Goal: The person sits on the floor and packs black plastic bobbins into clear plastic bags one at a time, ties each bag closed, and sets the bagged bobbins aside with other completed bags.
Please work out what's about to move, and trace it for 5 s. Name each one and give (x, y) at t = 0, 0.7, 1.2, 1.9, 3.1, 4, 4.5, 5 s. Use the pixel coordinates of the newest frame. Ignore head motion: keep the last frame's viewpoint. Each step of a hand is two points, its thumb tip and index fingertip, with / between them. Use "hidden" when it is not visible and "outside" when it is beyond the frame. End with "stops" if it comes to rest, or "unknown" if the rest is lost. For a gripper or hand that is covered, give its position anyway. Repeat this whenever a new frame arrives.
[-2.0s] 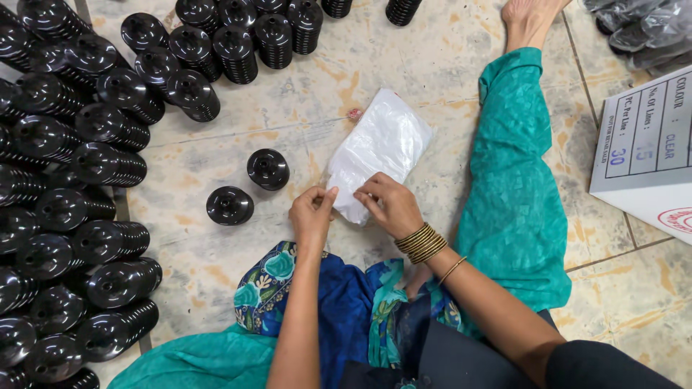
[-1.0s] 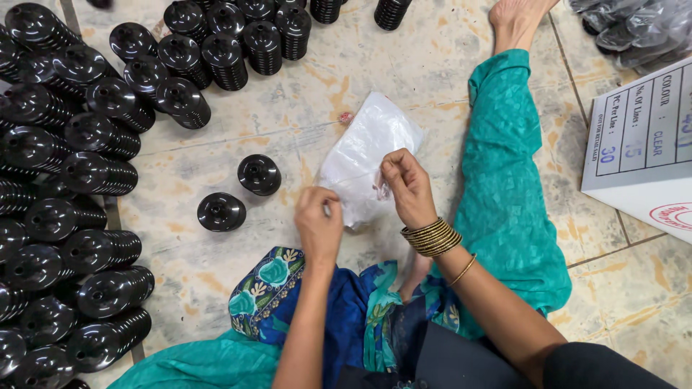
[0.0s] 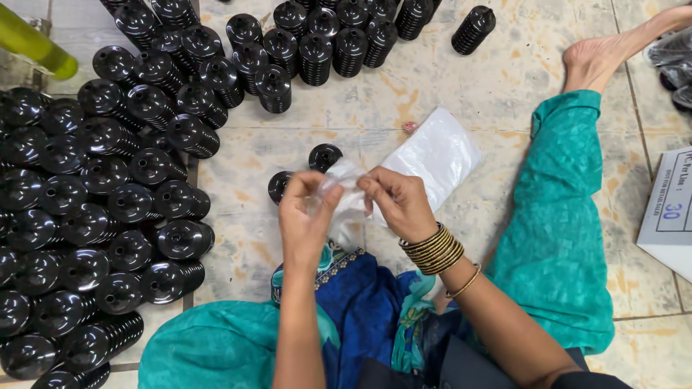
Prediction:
clear plastic bag: (344, 205) (329, 235) (328, 223) (322, 237) (327, 224) (332, 239) (333, 245) (340, 249)
left hand: (334, 185)/(323, 201) (325, 211)/(320, 214) (322, 198)/(319, 209) (315, 197)/(309, 204) (313, 199)/(314, 205) (309, 196)/(311, 209) (311, 197)/(313, 204) (321, 202)/(318, 206)
right hand: (366, 182)/(364, 187) (341, 212)/(343, 176) (334, 199)/(332, 193) (323, 210)/(318, 196) (331, 204)/(327, 198) (333, 204)/(328, 206) (329, 208)/(329, 215) (336, 201)/(337, 196)

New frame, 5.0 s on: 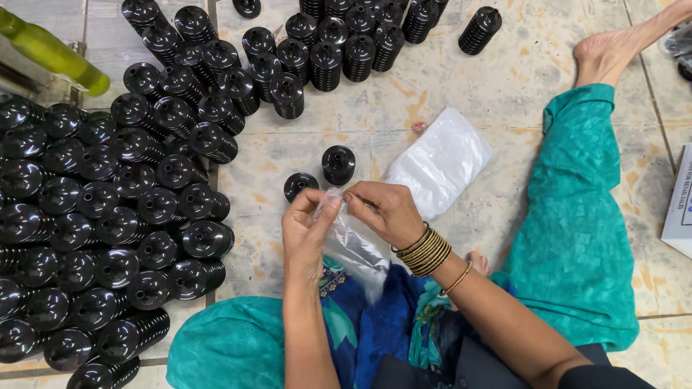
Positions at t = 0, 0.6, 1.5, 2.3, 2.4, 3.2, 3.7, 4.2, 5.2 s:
clear plastic bag: (355, 246) (362, 256) (358, 238) (330, 271) (328, 269) (307, 210) (313, 220) (295, 216) (333, 193)
left hand: (335, 202)/(333, 206) (338, 204)/(334, 203) (329, 199)/(333, 201) (327, 201)/(334, 214) (326, 206)/(340, 220) (290, 194)/(283, 195) (288, 188)/(288, 206) (282, 187)/(288, 198) (297, 209)/(298, 210)
right hand: (350, 200)/(351, 196) (350, 203)/(349, 199) (355, 194)/(355, 191) (351, 204)/(351, 200) (359, 194)/(355, 194) (320, 188)/(300, 168) (319, 186)/(300, 177) (325, 191)/(303, 179) (341, 205)/(333, 183)

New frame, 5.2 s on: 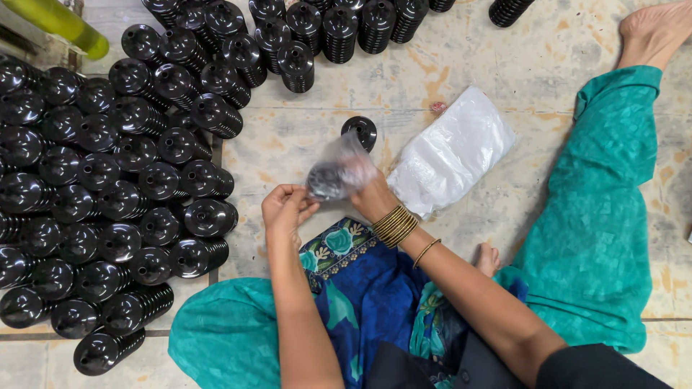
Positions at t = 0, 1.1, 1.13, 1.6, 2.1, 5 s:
clear plastic bag: (339, 173) (327, 178) (327, 178) (339, 188) (382, 210) (475, 240)
black plastic bobbin stack: (325, 182) (321, 184) (321, 184) (339, 194) (586, 229) outside
left hand: (302, 188)/(303, 188) (300, 193)/(298, 186) (300, 191)/(299, 185) (311, 169)/(310, 163) (362, 177)/(365, 172) (464, 221)/(466, 211)
right hand: (347, 187)/(340, 163) (345, 184)/(342, 165) (345, 183)/(342, 163) (358, 167)/(358, 160) (407, 192)/(405, 187) (507, 250)/(523, 189)

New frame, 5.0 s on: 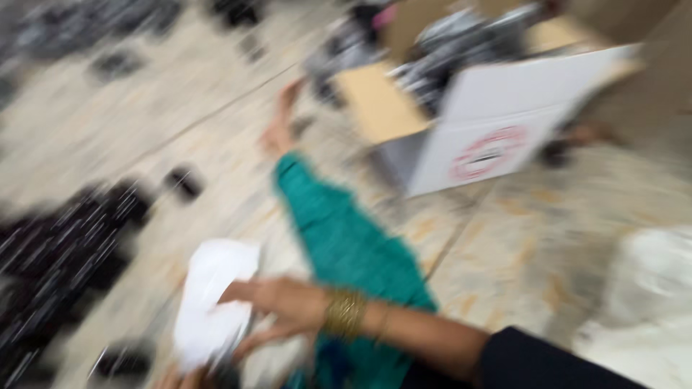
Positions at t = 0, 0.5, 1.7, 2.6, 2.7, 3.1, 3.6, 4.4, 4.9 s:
clear plastic bag: (224, 370) (217, 370) (254, 378) (252, 377) (252, 378) (250, 380) (242, 368) (239, 366) (250, 375)
black plastic bobbin stack: (224, 373) (218, 377) outside (256, 384) (257, 385) (253, 383) (241, 367) (237, 364) (253, 380)
left hand: (210, 362)/(203, 355) outside/(192, 366) (233, 368)/(241, 359) (237, 372)/(239, 372) (236, 373)/(235, 372) (233, 375)/(229, 374) (233, 365)/(235, 362) (240, 369)/(241, 369) (238, 372)/(241, 369)
right hand: (241, 355)/(220, 303) (242, 342)/(241, 336) outside/(250, 387) (246, 376)/(229, 353) (247, 375)/(230, 351) (247, 373)/(240, 362) (246, 367)/(243, 353) (248, 366)/(248, 360) (251, 365)/(249, 357)

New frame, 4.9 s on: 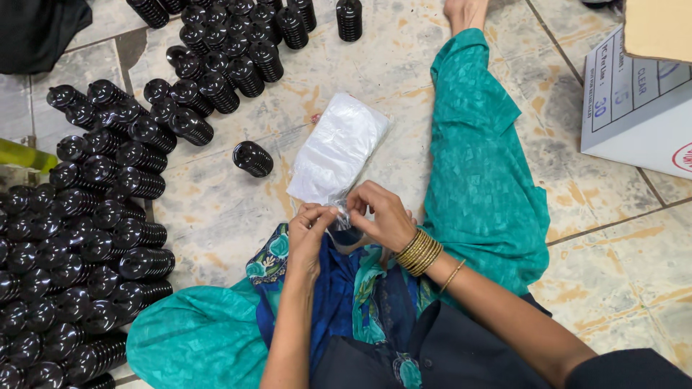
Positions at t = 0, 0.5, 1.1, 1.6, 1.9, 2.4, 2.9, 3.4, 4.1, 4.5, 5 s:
clear plastic bag: (344, 221) (344, 220) (348, 221) (353, 235) (356, 234) (351, 238) (358, 233) (355, 229) (361, 223) stops
black plastic bobbin stack: (345, 227) (344, 219) (348, 220) (353, 236) (357, 235) (351, 239) (358, 234) (355, 231) (361, 224) stops
left hand: (335, 213)/(337, 212) (338, 216)/(336, 213) (337, 219)/(336, 219) (347, 223)/(350, 222) (348, 224)/(347, 221) (343, 225)/(340, 224) (350, 222)/(347, 220) (351, 218)/(349, 214) (358, 221)/(354, 217) stops
right hand: (350, 215)/(351, 208) (350, 219)/(350, 213) (361, 223)/(364, 217) (357, 221)/(355, 216) (358, 219)/(350, 204) (353, 226)/(348, 211) (355, 226)/(356, 219) (362, 220)/(361, 212) (368, 222)/(372, 214) stops

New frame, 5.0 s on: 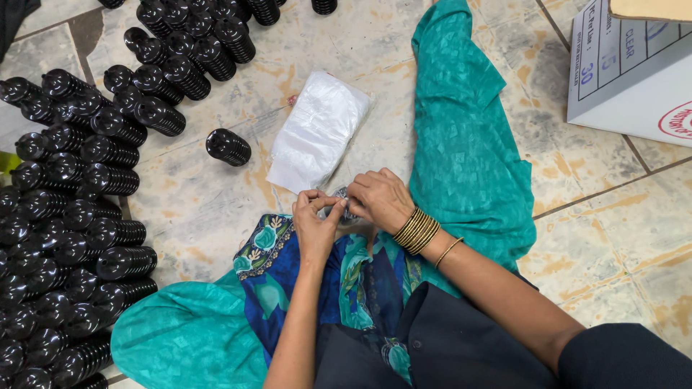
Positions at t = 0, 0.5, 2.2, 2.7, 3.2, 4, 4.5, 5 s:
left hand: (343, 204)/(338, 200) (334, 204)/(331, 201) (233, 175)/(231, 175) (102, 192)/(136, 209) (192, 179)/(204, 187) (285, 170)/(280, 175) (286, 162)/(290, 160) (284, 158)/(277, 161)
right hand: (351, 204)/(355, 197) (355, 206)/(356, 195) outside (404, 25)/(389, 17) (273, 151)/(264, 121) (293, 159)/(277, 152) (286, 154)/(292, 154) (296, 157)/(305, 152)

